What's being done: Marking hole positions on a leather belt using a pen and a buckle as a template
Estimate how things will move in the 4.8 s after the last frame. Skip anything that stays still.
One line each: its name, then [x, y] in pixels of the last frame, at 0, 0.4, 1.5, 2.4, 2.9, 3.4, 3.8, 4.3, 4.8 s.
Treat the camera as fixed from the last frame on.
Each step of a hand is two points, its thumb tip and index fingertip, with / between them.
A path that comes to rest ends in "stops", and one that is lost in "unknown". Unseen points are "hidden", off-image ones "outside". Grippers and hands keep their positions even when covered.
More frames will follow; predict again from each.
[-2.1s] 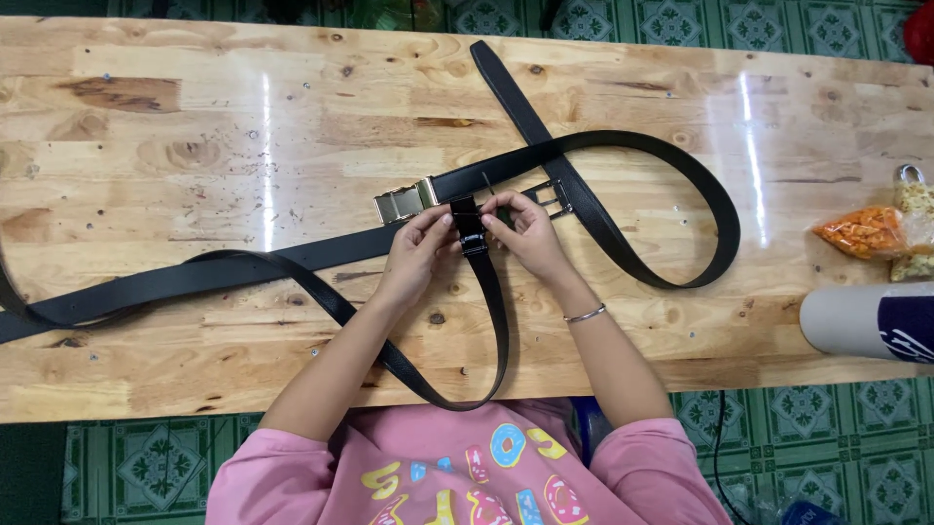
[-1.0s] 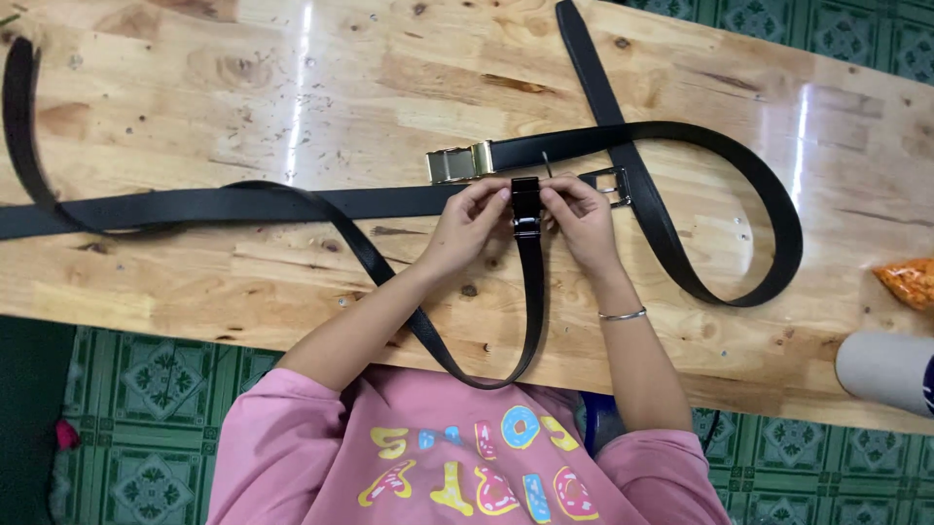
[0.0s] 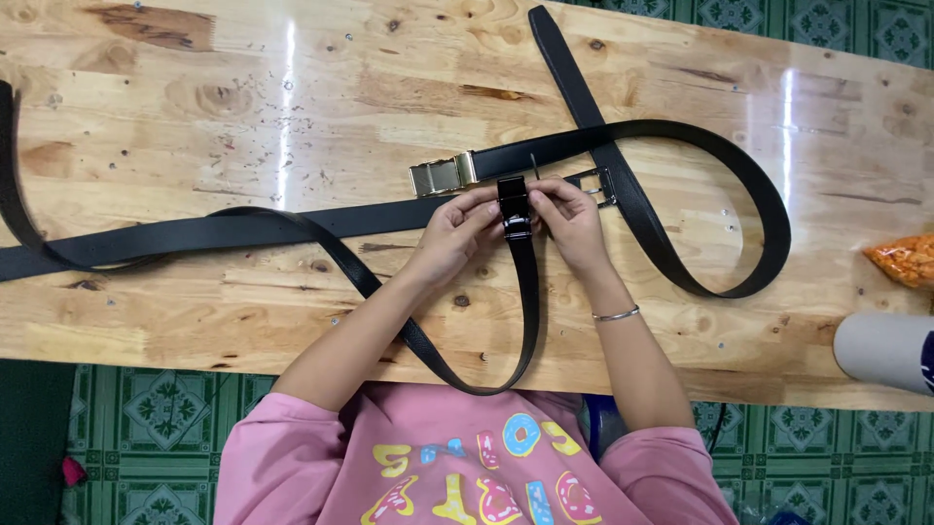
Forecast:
black leather belt with dark buckle: [359, 274] [360, 274] [357, 272] [358, 270] [356, 266] [351, 264] [322, 253] [335, 276] [350, 277]
small green-handled screwdriver: [537, 178] [537, 178] [536, 180] [537, 177] [541, 175] [543, 167] [480, 260] [285, 332] [304, 325]
left hand: [496, 207]/[504, 188] [496, 204]/[505, 188] [497, 203]/[503, 196] [498, 200]/[506, 188] [502, 203]/[510, 182] [501, 193]/[512, 180] [483, 181]/[493, 165] [473, 211]/[481, 198] [489, 213]/[498, 201]
right hand: [532, 196]/[527, 188] [528, 196]/[525, 188] [530, 196]/[523, 191] [534, 192]/[524, 187] [533, 193]/[530, 185] [538, 181]/[531, 175] [477, 250]/[475, 254] [297, 343]/[286, 346] [315, 336]/[302, 342]

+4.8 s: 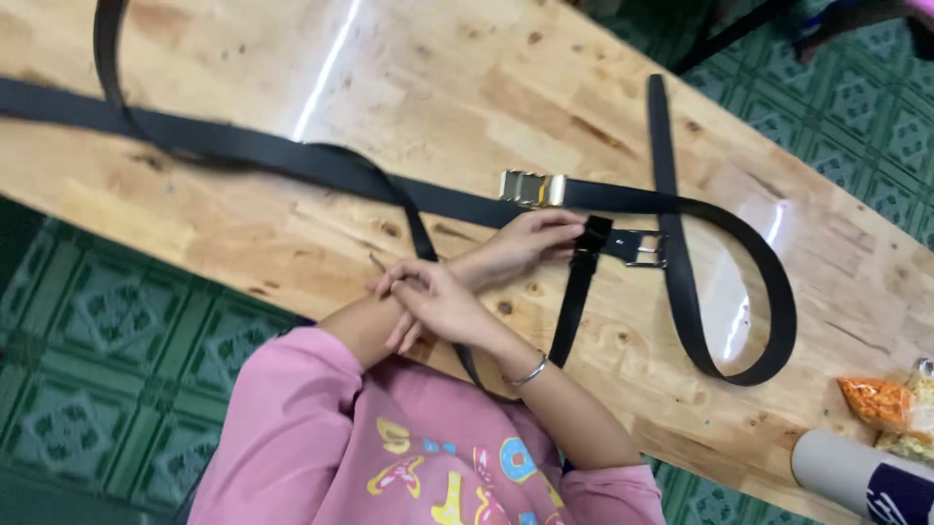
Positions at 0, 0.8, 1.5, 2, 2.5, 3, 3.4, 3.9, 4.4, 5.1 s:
black leather belt with dark buckle: [422, 241] [427, 233] [428, 232] [433, 233] [440, 234] [439, 234] [443, 233] [441, 231] [439, 233] [431, 233]
small green-handled screwdriver: [385, 273] [650, 235] [621, 199] [635, 202] [640, 203] [623, 197] stops
left hand: [582, 231]/[590, 223] [580, 207]/[588, 199] [581, 209]/[588, 202] [575, 201]/[585, 195] [577, 198]/[579, 195] [577, 214]/[576, 202] [575, 207]/[575, 202] [572, 209]/[576, 203] [575, 215]/[578, 205] [567, 211]/[569, 206]
right hand: [393, 287]/[376, 289] [648, 216]/[637, 214] [601, 219]/[601, 203] [609, 211]/[612, 197] [607, 211]/[616, 203] [610, 208]/[608, 205] [615, 211]/[609, 204] [608, 216]/[612, 206] [603, 222]/[608, 217] [600, 221]/[606, 215]

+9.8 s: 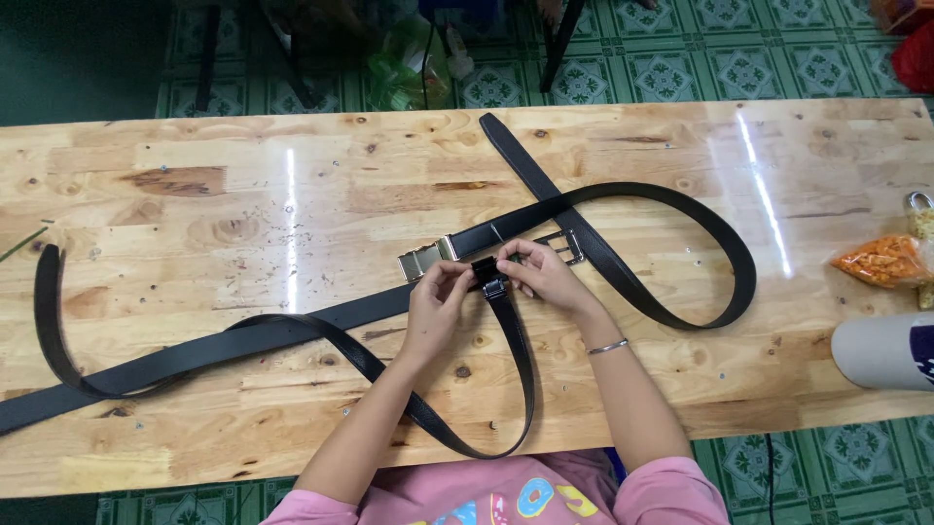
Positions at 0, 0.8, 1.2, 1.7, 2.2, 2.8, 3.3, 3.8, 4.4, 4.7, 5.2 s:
small green-handled screwdriver: [506, 245] [511, 244] [508, 259] [507, 259] [508, 260] [508, 261] [507, 261] [505, 263] [504, 264] [504, 266] [506, 258]

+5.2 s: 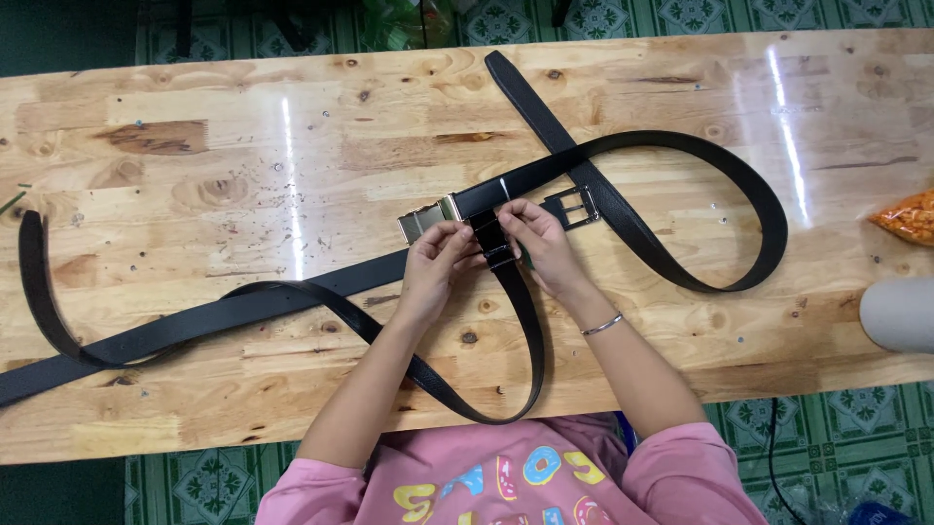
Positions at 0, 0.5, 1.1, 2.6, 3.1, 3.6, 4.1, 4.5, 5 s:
right hand: [501, 214]/[499, 214] [501, 210]/[495, 217] [502, 224]/[500, 216] [504, 216]/[501, 212] [505, 216]/[502, 213] [504, 217]/[499, 221] [508, 210]/[503, 225] stops

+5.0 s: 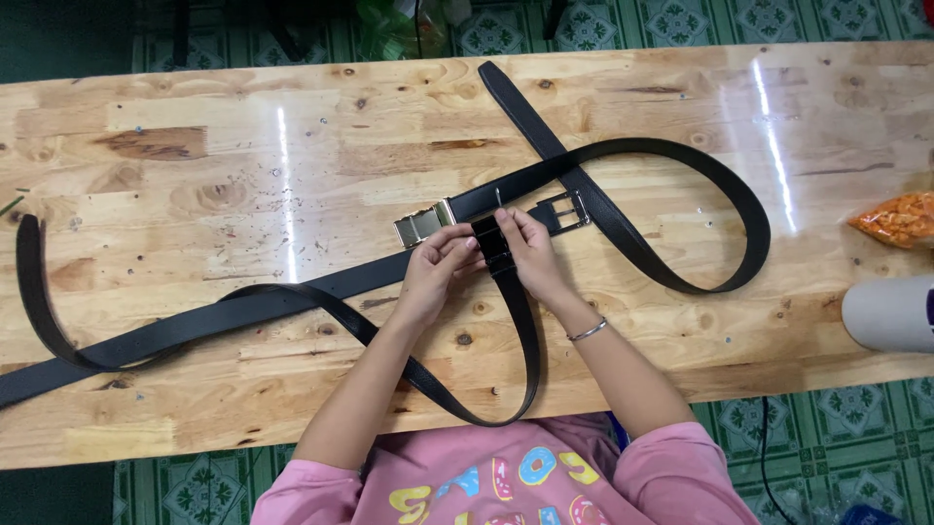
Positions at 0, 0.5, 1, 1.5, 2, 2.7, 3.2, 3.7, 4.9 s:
small green-handled screwdriver: [501, 209] [503, 209] [504, 219] [493, 218] [483, 218] [475, 225] [478, 226] [481, 226] [482, 220]
left hand: [471, 240]/[475, 227] [473, 241]/[478, 229] [466, 249]/[479, 243] [454, 247]/[475, 258] [445, 241]/[465, 251] [443, 251]/[463, 258] [444, 253]/[463, 255] [443, 252]/[463, 265] [448, 248]/[462, 256]
right hand: [499, 211]/[497, 235] [500, 212]/[498, 238] [495, 223]/[492, 248] [490, 222]/[482, 243] [484, 227]/[473, 233] [483, 236]/[473, 235] [480, 235]/[473, 240] [485, 232]/[471, 242] [484, 229]/[472, 232]

